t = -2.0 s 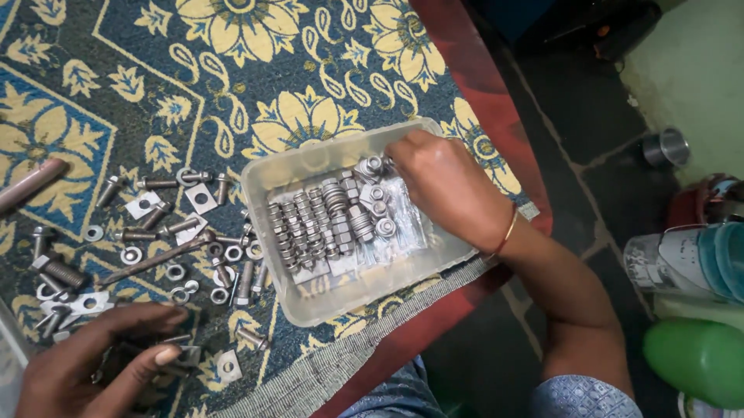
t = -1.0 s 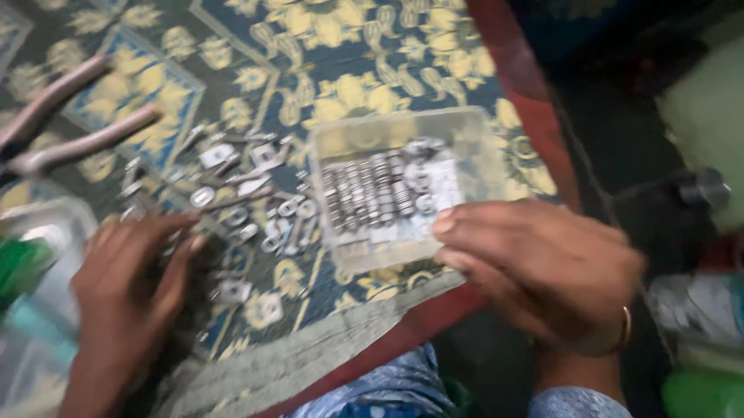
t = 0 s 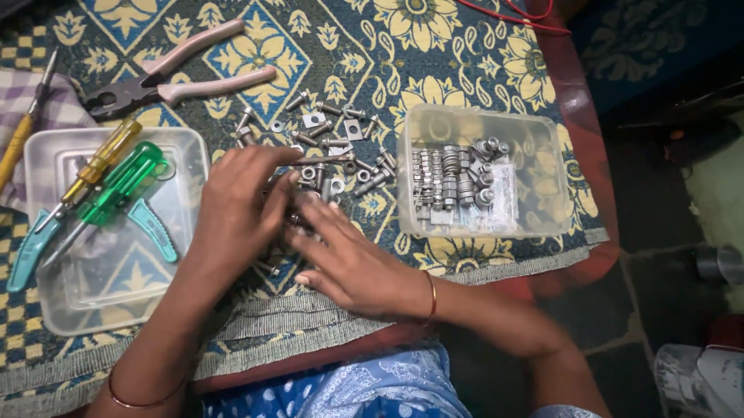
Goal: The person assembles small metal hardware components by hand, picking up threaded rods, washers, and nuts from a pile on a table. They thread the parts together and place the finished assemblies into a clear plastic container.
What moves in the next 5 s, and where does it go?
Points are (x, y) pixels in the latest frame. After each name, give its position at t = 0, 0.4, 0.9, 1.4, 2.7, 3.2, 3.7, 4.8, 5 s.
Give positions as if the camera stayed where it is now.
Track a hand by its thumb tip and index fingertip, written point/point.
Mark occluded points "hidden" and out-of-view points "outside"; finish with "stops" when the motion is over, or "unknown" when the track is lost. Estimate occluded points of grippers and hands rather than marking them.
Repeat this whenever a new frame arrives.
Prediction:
long metal rod: (320, 160) (320, 160) (320, 160) (320, 160) (320, 160) hidden hidden (249, 178) (250, 182)
pile of loose bolts, nuts and washers: (320, 174) (302, 165) (301, 183) (284, 191) (308, 174) (314, 183) (320, 180) (267, 188) (267, 191)
left hand: (296, 175)/(295, 157) (380, 201)/(384, 153) (345, 200)/(351, 173) (254, 230)/(242, 204) (281, 159)/(282, 131) (362, 134)/(358, 113) (322, 202)/(317, 178) (266, 216)/(281, 185) (270, 208)/(288, 176)
right hand: (302, 278)/(288, 233) (318, 274)/(304, 257) (321, 271)/(309, 252) (335, 244)/(318, 225) (326, 255)/(311, 239) (334, 251)/(314, 227) (330, 258)/(313, 238) (323, 215)/(321, 202) (323, 215)/(315, 194)

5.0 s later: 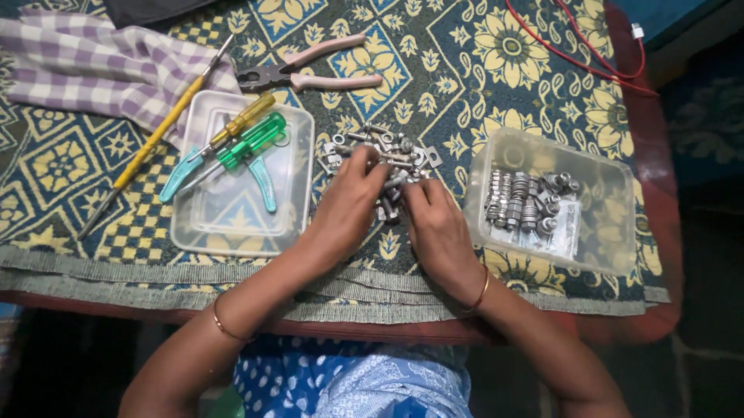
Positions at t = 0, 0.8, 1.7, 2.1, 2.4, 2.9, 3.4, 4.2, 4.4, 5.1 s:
long metal rod: (374, 158) (375, 140) (375, 140) (375, 140) (375, 140) (375, 140) hidden hidden hidden hidden
small steel bolt: hidden hidden hidden (381, 181) (385, 192) (351, 148) (362, 152) (360, 155) (361, 153) (363, 149)
left hand: (364, 191)/(387, 167) (263, 172)/(256, 150) (358, 199)/(362, 185) (362, 179)/(364, 169) (382, 197)/(384, 183) (349, 157)/(342, 143) (358, 162)/(354, 147) (354, 162)/(354, 149) (355, 161)/(351, 148) (359, 162)/(351, 141)
right hand: (409, 207)/(407, 187) (397, 208)/(390, 188) (406, 206)/(403, 196) (422, 198)/(404, 181) (401, 198)/(396, 178) (378, 218)/(383, 192) (372, 225)/(367, 207) (380, 205)/(368, 174) (396, 207)/(370, 173) (374, 205)/(369, 183)

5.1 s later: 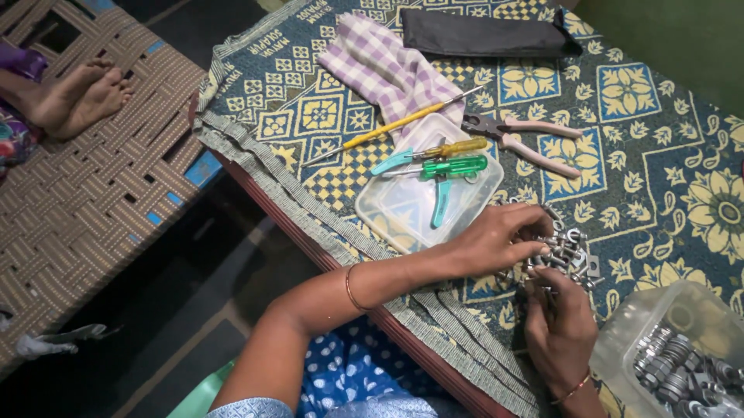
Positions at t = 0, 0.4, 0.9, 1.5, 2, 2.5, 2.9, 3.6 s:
small steel bolt: (553, 242) (560, 248) (553, 238) (553, 236) (553, 234) (567, 247) (666, 334) (719, 403)
left hand: (543, 250)/(545, 230) (552, 256)/(537, 238) (553, 248)/(537, 231) (556, 247)/(541, 230) (558, 244)/(548, 227) (565, 255)/(564, 237) (655, 337)/(667, 323) (703, 399)/(725, 393)
right hand: (533, 292)/(544, 271) (540, 287)/(556, 273) (543, 297)/(555, 289) (580, 352)/(593, 340) unknown

